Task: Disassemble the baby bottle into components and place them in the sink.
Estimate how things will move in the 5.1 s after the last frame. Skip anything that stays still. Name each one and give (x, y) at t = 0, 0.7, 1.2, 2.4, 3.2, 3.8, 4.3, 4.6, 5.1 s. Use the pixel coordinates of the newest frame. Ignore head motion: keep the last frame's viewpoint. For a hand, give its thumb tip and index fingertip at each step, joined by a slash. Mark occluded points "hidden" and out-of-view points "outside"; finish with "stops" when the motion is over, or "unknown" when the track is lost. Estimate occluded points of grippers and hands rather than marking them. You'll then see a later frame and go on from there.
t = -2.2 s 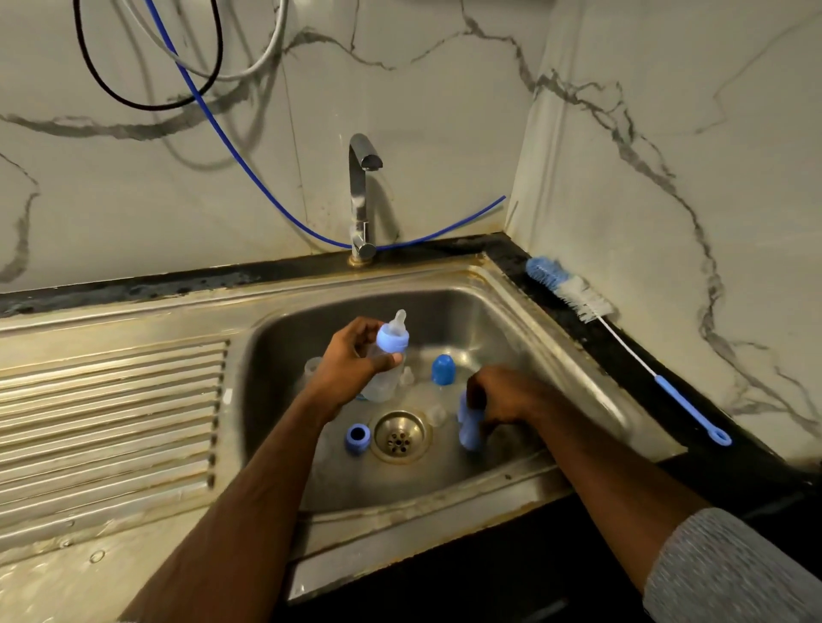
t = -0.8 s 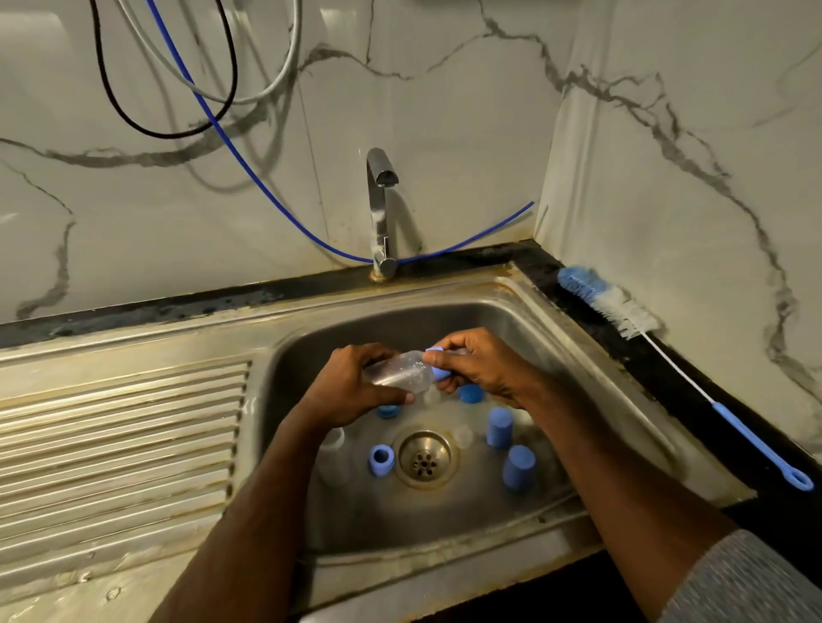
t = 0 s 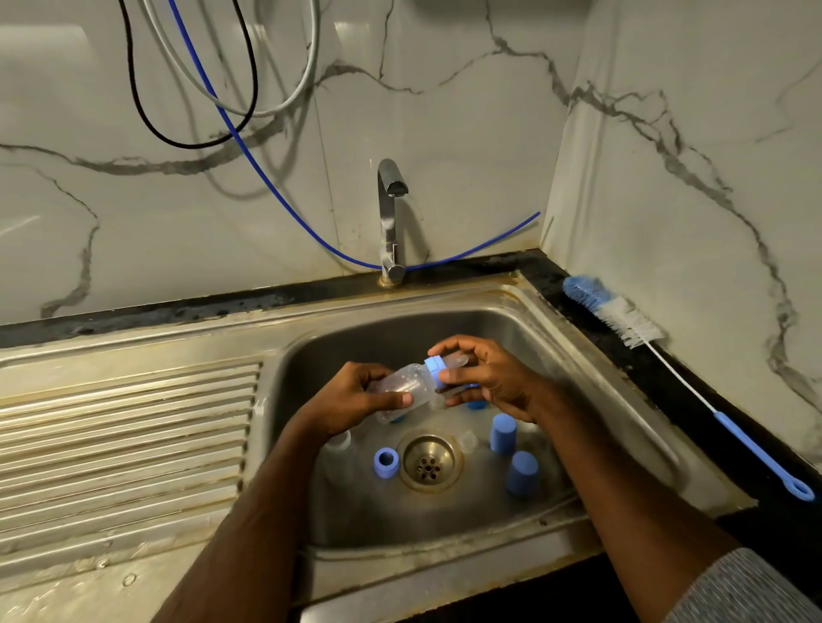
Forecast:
clear plain baby bottle body: (402, 389) (382, 374) (361, 457) hidden (345, 516) stops
periwinkle blue screw ring: (437, 372) (446, 382) (442, 389) (419, 405) (405, 370) (406, 366) (401, 376) (412, 378) (413, 365)
clear silicone nipple: (457, 361) hidden hidden (440, 401) (424, 365) hidden hidden hidden hidden
left hand: (412, 396)/(406, 388) (389, 394)/(383, 349) (374, 482)/(378, 417) (364, 527)/(365, 468) (412, 387)/(405, 352) (407, 369)/(408, 353) (399, 371)/(406, 363) (414, 376)/(416, 366) (414, 366)/(413, 354)
right hand: (437, 382)/(430, 357) (437, 375)/(422, 373) (445, 384)/(420, 376) (422, 413)/(411, 394) (415, 374)/(412, 360) (417, 363)/(420, 358) (414, 386)/(412, 375) (419, 375)/(423, 373) (426, 364)/(422, 355)

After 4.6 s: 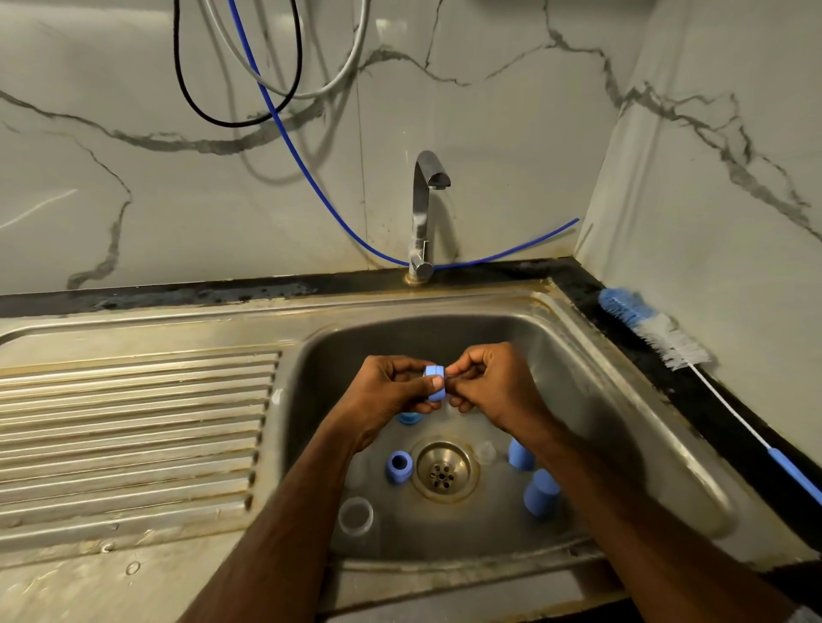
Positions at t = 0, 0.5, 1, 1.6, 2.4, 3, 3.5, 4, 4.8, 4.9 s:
periwinkle blue screw ring: (435, 382) (438, 368) (436, 372) (419, 468) (411, 512) stops
clear silicone nipple: hidden hidden (419, 384) (387, 373) (409, 375) hidden hidden (498, 498) stops
blue and white bottle brush: (710, 385) (710, 385) (710, 385) (710, 385) (710, 385) (710, 385) (710, 385) (710, 385) (698, 374) (660, 363)
left hand: (440, 380)/(441, 369) (441, 369)/(439, 356) (435, 368)/(433, 369) (391, 376)/(389, 364) (406, 375)/(406, 366) (419, 403)/(418, 393) (421, 411)/(420, 402) (491, 394)/(490, 399) (603, 371)/(591, 376) (563, 362)/(555, 366)
right hand: (443, 379)/(448, 377) (452, 368)/(449, 358) (441, 370)/(442, 361) (426, 483)/(412, 454) (423, 399)/(430, 385) (501, 482)/(495, 470) (504, 495)/(495, 478) (560, 396)/(552, 394) (775, 427)/(788, 429) (740, 401)/(745, 407)

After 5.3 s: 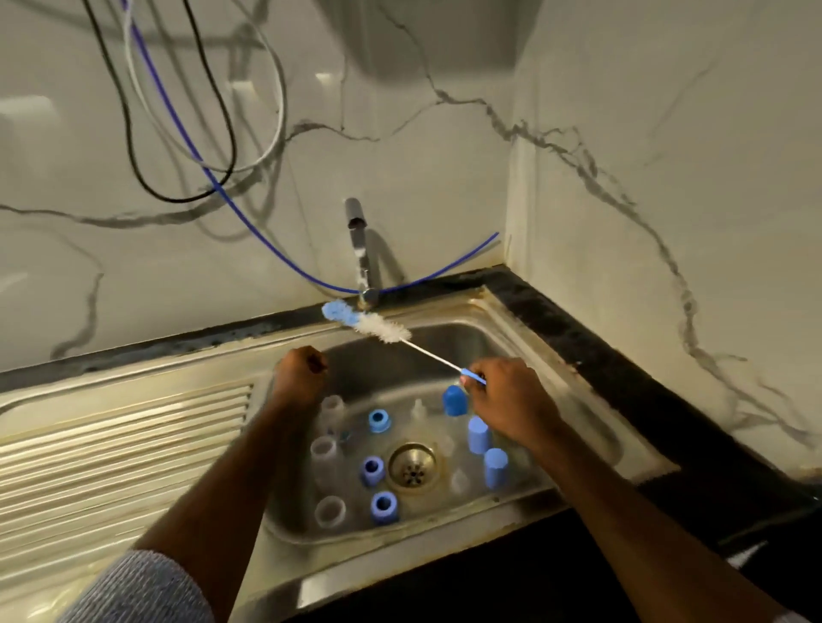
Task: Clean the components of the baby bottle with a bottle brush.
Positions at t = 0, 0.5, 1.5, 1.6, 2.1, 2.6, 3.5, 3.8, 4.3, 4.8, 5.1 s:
blue and white bottle brush: (424, 352) (378, 354) (387, 344) (385, 338) (388, 350) (393, 351) (393, 365) (390, 368) (378, 373) (373, 360) (365, 369)
small clear baby bottle with colorful print: (335, 417) (338, 415) (263, 349) (261, 347) (236, 354) (225, 362) (251, 366) (274, 374) (263, 370) (254, 348) (249, 343)
left hand: (327, 372)/(328, 368) (345, 420)/(327, 393) (274, 343)/(256, 329) (281, 346)/(255, 328) (256, 369)/(228, 337) (242, 380)/(217, 346) (272, 380)/(257, 344) (292, 385)/(291, 353) (270, 349)/(259, 336) (241, 336)/(241, 337) (231, 342)/(232, 334)
right hand: (464, 377)/(474, 387) (407, 372)/(406, 367) (421, 365)/(418, 372) (423, 363)/(417, 371) (433, 356)/(427, 361) (440, 354)/(434, 360) (444, 354)/(441, 361) (440, 355)/(435, 360) (430, 368)/(427, 368) (425, 360)/(425, 365) (413, 378)/(420, 376)

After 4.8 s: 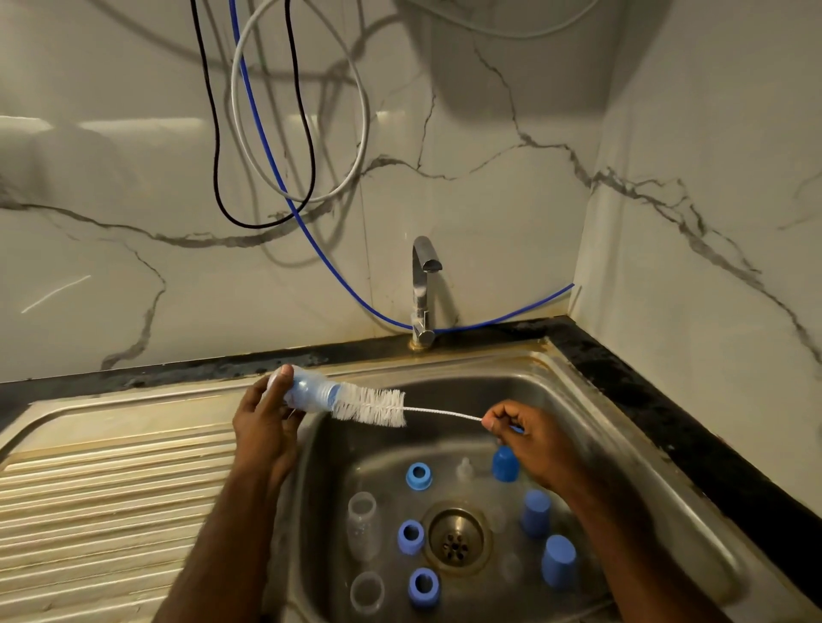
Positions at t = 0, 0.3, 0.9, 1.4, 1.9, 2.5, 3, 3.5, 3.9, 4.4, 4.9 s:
blue and white bottle brush: (421, 410) (412, 419) (406, 429) (404, 424) (414, 411) (413, 406) (421, 401) (435, 399) (428, 414) stops
small clear baby bottle with colorful print: (303, 389) (299, 382) (294, 381) (285, 381) (295, 392) (297, 387) (305, 387) (308, 386) (313, 399) (297, 384) (311, 394)
left hand: (290, 374)/(289, 373) (279, 379)/(279, 368) (264, 378)/(273, 369) (266, 373)/(280, 371) (284, 376)/(272, 379) (284, 376)/(284, 370) (290, 379)/(285, 371) (297, 379)/(286, 370) (297, 380)/(305, 382) (274, 376)/(285, 370) (281, 371)/(294, 376)
right hand: (484, 421)/(484, 426) (470, 441)/(478, 439) (463, 445)/(473, 465) (460, 446)/(470, 473) (473, 418)/(476, 424) (475, 412)/(475, 420) (479, 407)/(484, 421) (493, 408)/(499, 411) (486, 424)/(488, 417) (482, 423)/(481, 420) (489, 419)/(488, 417)

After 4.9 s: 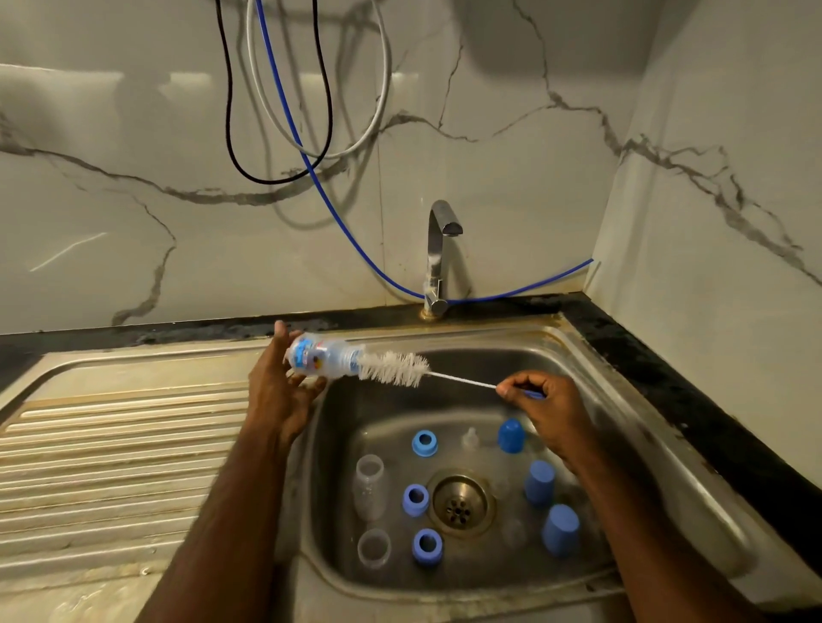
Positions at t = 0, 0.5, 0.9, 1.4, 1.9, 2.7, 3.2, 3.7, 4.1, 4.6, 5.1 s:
blue and white bottle brush: (443, 376) (445, 370) (447, 366) (439, 368) (467, 369) (454, 366) (451, 383) (443, 383) (445, 373) (442, 384) (455, 382)
small clear baby bottle with colorful print: (322, 356) (323, 344) (321, 332) (318, 328) (317, 344) (333, 340) (334, 362) (325, 356) (324, 348) (323, 367) (326, 371)
left hand: (293, 331)/(306, 338) (308, 336)/(312, 337) (296, 327)/(294, 327) (305, 328)/(300, 322) (303, 341)/(301, 330) (323, 340)/(302, 323) (310, 344)/(325, 340) (309, 347)/(316, 339) (313, 355)/(304, 329) (305, 344)/(324, 356) (312, 337)/(318, 361)
right hand: (501, 389)/(500, 387) (500, 387)/(499, 385) (501, 387)/(498, 386) (490, 394)/(487, 396) (519, 386)/(517, 383) (505, 386)/(504, 397) (505, 397)/(507, 395) (497, 401)/(497, 407) (503, 389)/(499, 408) (500, 397)/(500, 411) (513, 395)/(513, 384)

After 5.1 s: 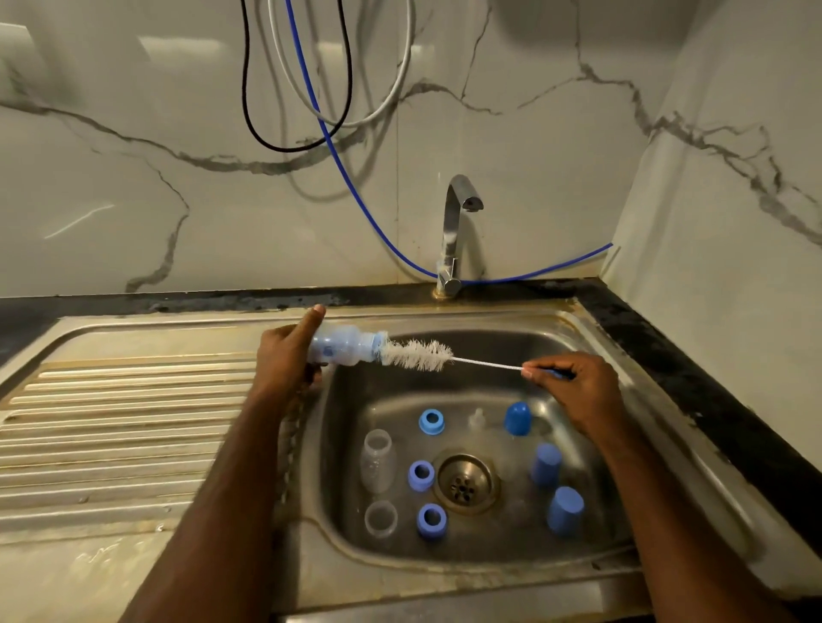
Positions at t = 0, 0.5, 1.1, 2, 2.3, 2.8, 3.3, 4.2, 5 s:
blue and white bottle brush: (466, 361) (455, 352) (455, 354) (463, 349) (459, 342) (443, 329) (446, 333) (445, 339) (456, 338)
small clear baby bottle with colorful print: (338, 344) (335, 319) (302, 326) (309, 321) (355, 327) (400, 340) (388, 333) (371, 333) (371, 323)
left hand: (325, 310)/(330, 335) (324, 330)/(319, 301) (273, 300)/(287, 325) (293, 309)/(296, 327) (344, 316)/(344, 324) (388, 323)/(383, 333) (369, 320)/(377, 330) (374, 331)/(361, 331) (381, 347)/(363, 306)
right hand: (524, 377)/(526, 366) (510, 374)/(512, 392) (513, 378)/(510, 382) (519, 379)/(515, 404) (511, 380)/(506, 386) (487, 370)/(488, 365) (493, 375)/(494, 370) (508, 367)/(505, 362) (510, 375)/(506, 370)

